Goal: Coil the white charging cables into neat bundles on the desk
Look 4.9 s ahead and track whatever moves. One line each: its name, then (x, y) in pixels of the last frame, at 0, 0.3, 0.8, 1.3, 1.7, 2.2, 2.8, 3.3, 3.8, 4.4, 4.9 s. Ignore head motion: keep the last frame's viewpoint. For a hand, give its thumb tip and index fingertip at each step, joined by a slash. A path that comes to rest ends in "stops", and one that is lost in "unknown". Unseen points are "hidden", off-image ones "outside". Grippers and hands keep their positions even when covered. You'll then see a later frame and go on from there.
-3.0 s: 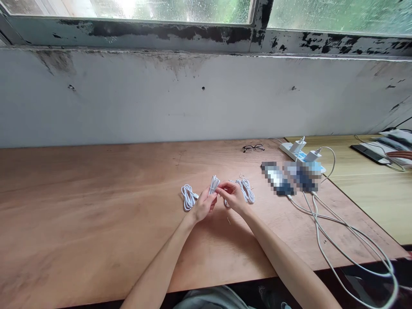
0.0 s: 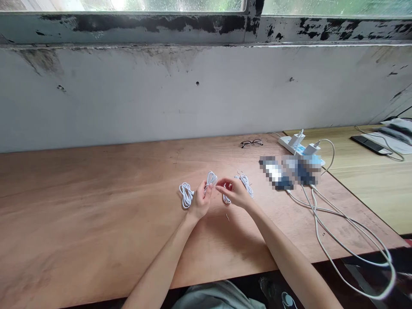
left hand: (213, 185)/(212, 190) (211, 184)/(212, 189) (209, 184)/(210, 193) (210, 185)/(213, 190) (212, 189)/(214, 190) (212, 189)/(213, 191) (212, 188)/(214, 190) (213, 188)/(213, 193) (213, 189)/(216, 189) (213, 189)/(214, 193) (214, 190)/(213, 199)

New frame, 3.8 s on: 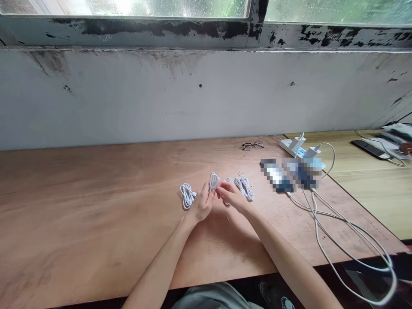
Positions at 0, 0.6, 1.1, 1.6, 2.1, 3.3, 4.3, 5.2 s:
white charging cable: (213, 183) (212, 183) (214, 184) (215, 194) (218, 192) stops
white charging cable: (187, 196) (187, 196) (187, 196) (187, 196) (188, 189) (205, 193) (215, 189) (214, 183)
left hand: (214, 190)/(217, 190) (214, 190)/(215, 194) (215, 191)/(213, 200) (210, 192)/(209, 199) (192, 191)/(186, 190) (205, 183)/(207, 176) (213, 189)/(213, 188) (205, 182)/(204, 182)
right hand: (216, 188)/(219, 195) (215, 188)/(218, 196) (218, 188)/(219, 195) (220, 189)/(220, 191) (223, 186)/(223, 190) (209, 194)/(210, 197) (214, 188)/(218, 196) (225, 178)/(217, 182)

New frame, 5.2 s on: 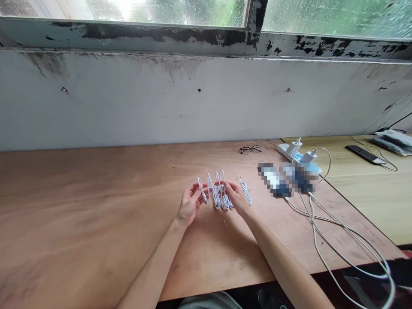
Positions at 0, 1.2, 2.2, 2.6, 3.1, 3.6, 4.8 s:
white charging cable: (212, 188) (207, 179) (209, 177) (208, 177) (210, 179) (210, 179) (210, 184)
left hand: (203, 187)/(202, 186) (185, 180)/(182, 178) (175, 178)/(173, 175) (175, 179)/(173, 174) (177, 179)/(175, 175) (178, 179)/(176, 175) (190, 183)/(188, 185)
right hand: (223, 182)/(215, 186) (238, 174)/(238, 176) (248, 170)/(247, 172) (248, 171)/(247, 172) (248, 170)/(248, 173) (249, 169)/(250, 173) (238, 174)/(238, 177)

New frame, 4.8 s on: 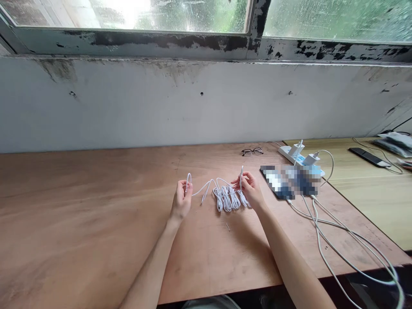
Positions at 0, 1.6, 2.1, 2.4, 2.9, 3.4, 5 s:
white charging cable: (212, 186) (211, 186) (213, 191) (217, 194) (220, 193) (220, 195) (210, 193)
left hand: (193, 184)/(191, 187) (210, 190)/(208, 189) (218, 196)/(216, 190) (221, 200)/(218, 191) (221, 202)/(222, 190) (222, 205)/(224, 190) (211, 196)/(213, 199)
right hand: (240, 176)/(240, 179) (236, 177)/(233, 184) (234, 179)/(228, 182) (224, 186)/(219, 188) (217, 192)/(216, 190) unknown

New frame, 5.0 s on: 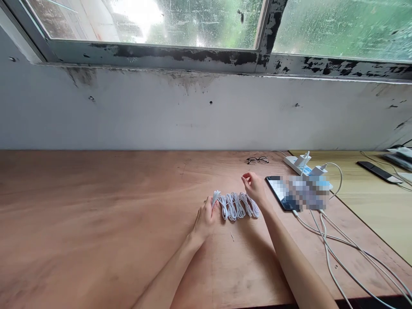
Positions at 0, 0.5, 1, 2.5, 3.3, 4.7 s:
right hand: (241, 179)/(241, 181) (228, 194)/(228, 197) (221, 198)/(221, 201) (222, 201)/(223, 203) (221, 201)/(223, 207) (221, 204)/(227, 211)

